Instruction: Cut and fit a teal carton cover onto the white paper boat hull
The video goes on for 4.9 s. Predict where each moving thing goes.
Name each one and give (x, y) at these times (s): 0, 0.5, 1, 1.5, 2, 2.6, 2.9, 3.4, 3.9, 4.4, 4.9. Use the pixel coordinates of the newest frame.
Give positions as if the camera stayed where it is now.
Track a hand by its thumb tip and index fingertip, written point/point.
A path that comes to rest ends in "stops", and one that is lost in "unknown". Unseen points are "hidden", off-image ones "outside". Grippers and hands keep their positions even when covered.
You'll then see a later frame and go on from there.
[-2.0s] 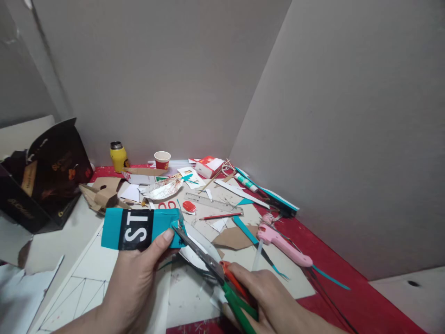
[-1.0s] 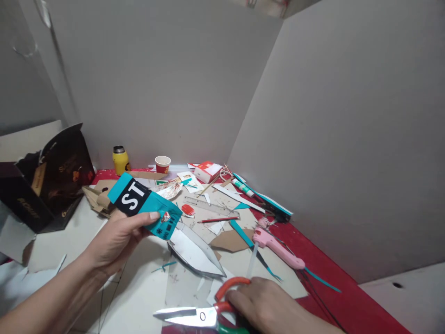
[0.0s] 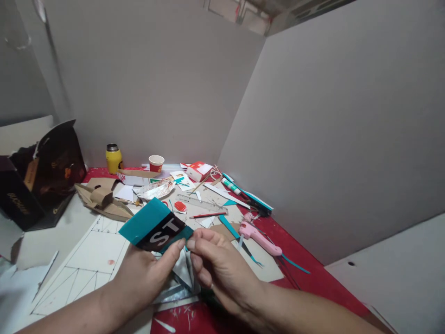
teal carton cover with ST lettering: (157, 229) (139, 201) (169, 250) (184, 220) (182, 232) (178, 240) (179, 239) (177, 239) (175, 239) (175, 238) (178, 235)
white paper boat hull: (184, 270) (184, 270) (184, 270) (184, 270) (184, 270) (179, 261) (178, 260) (178, 261) (178, 257) (184, 254) (185, 249)
small teal carton scrap: (187, 246) (200, 310) hidden hidden hidden hidden hidden hidden hidden hidden hidden
left hand: (184, 242)/(180, 257) (163, 207)/(160, 209) (171, 274)/(172, 277) (169, 209)/(167, 202) (177, 241)/(180, 217) (176, 233)/(175, 236) (177, 234)/(175, 241) (178, 231)/(178, 239) (175, 226)/(175, 239) (174, 225)/(178, 232) (175, 225)/(181, 227)
right hand: (185, 240)/(196, 252) (196, 297)/(209, 308) (211, 228)/(208, 194) (208, 213)/(200, 210) (192, 239)/(182, 229) (188, 243)/(191, 241) (189, 243)/(191, 242) (189, 244)/(191, 244) (189, 245)/(189, 246) (188, 246)/(189, 245) (194, 237)/(186, 213)

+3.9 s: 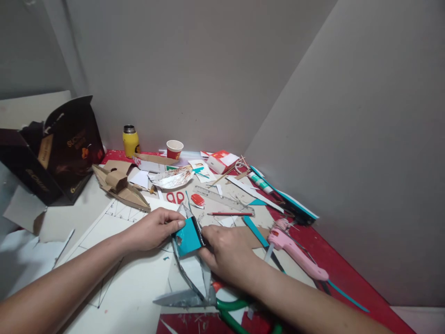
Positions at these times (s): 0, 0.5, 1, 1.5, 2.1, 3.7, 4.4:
teal carton cover with ST lettering: (189, 237) (189, 235) (192, 233) (191, 234) (190, 234) (186, 232) (196, 211)
white paper boat hull: (191, 263) (198, 260) (200, 256) (195, 256) (196, 259) (177, 257) (196, 256)
left hand: (191, 223)/(189, 238) (189, 221)/(193, 229) (190, 221)/(196, 224) (189, 222)/(200, 225) (188, 220)/(193, 223) (178, 282)/(196, 262) (188, 237)/(199, 230)
right hand: (204, 244)/(204, 245) (202, 246)/(204, 244) (211, 238)/(203, 209) (205, 252)/(188, 211) (204, 227)/(192, 220) (199, 230)/(199, 233) (209, 220)/(208, 223)

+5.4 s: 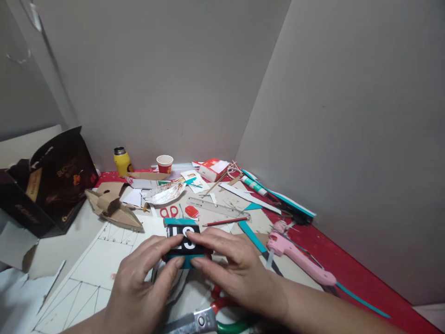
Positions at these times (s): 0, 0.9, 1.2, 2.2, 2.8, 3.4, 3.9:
teal carton cover with ST lettering: (183, 240) (189, 247) (190, 248) (186, 234) (180, 234) (179, 246) (179, 249)
left hand: (177, 256)/(185, 238) (181, 266)/(186, 245) (179, 265)/(190, 250) (173, 245)/(164, 216) (154, 228)/(159, 203) (162, 246)/(171, 224) (160, 255)/(174, 236)
right hand: (194, 264)/(182, 234) (197, 265)/(188, 239) (199, 264)/(188, 243) (207, 269)/(189, 252) (201, 242)/(193, 231) (190, 243)/(187, 242) (192, 245)/(180, 241)

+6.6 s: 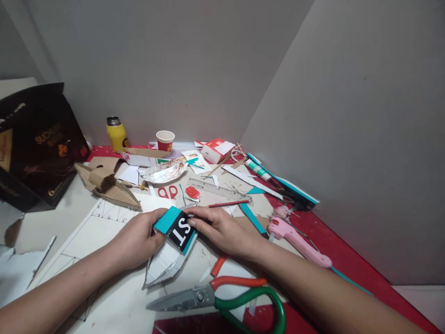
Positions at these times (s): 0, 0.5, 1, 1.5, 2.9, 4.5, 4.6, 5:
white paper boat hull: (166, 260) (166, 259) (165, 261) (166, 260) (166, 258) (164, 257) (167, 256) (162, 276)
left hand: (161, 236)/(177, 227) (163, 234)/(182, 224) (164, 234)/(182, 221) (160, 236)/(183, 221) (165, 234)/(183, 222) (162, 231)/(177, 221) (161, 231)/(172, 215) (158, 238)/(165, 243)
right hand: (190, 222)/(178, 216) (192, 225)/(189, 225) (193, 226)/(181, 209) (197, 246)/(180, 201) (191, 228)/(189, 229) (193, 226)/(190, 232) (194, 227)/(190, 231) (208, 229)/(194, 230)

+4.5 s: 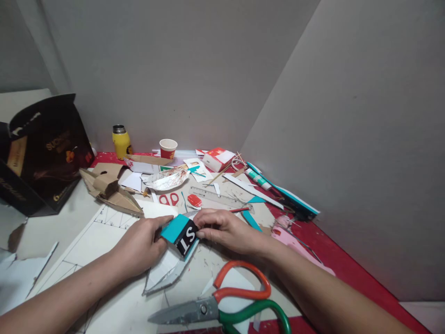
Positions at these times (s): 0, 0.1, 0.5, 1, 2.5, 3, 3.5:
teal carton cover with ST lettering: (180, 235) (181, 233) (190, 239) (193, 240) (178, 233) (181, 223) (191, 216)
white paper boat hull: (168, 265) (170, 264) (167, 284) stops
left hand: (166, 238)/(181, 228) (164, 238)/(175, 222) (163, 245)/(170, 250) (169, 249)/(174, 260) (163, 238)/(167, 227) (175, 250)/(171, 259) (195, 244)/(188, 240)
right hand: (196, 234)/(194, 239) (197, 235)/(194, 239) (212, 237)/(199, 238) (213, 239)/(197, 242) (195, 232)/(198, 239) (198, 229)/(199, 234) (209, 226)/(208, 228)

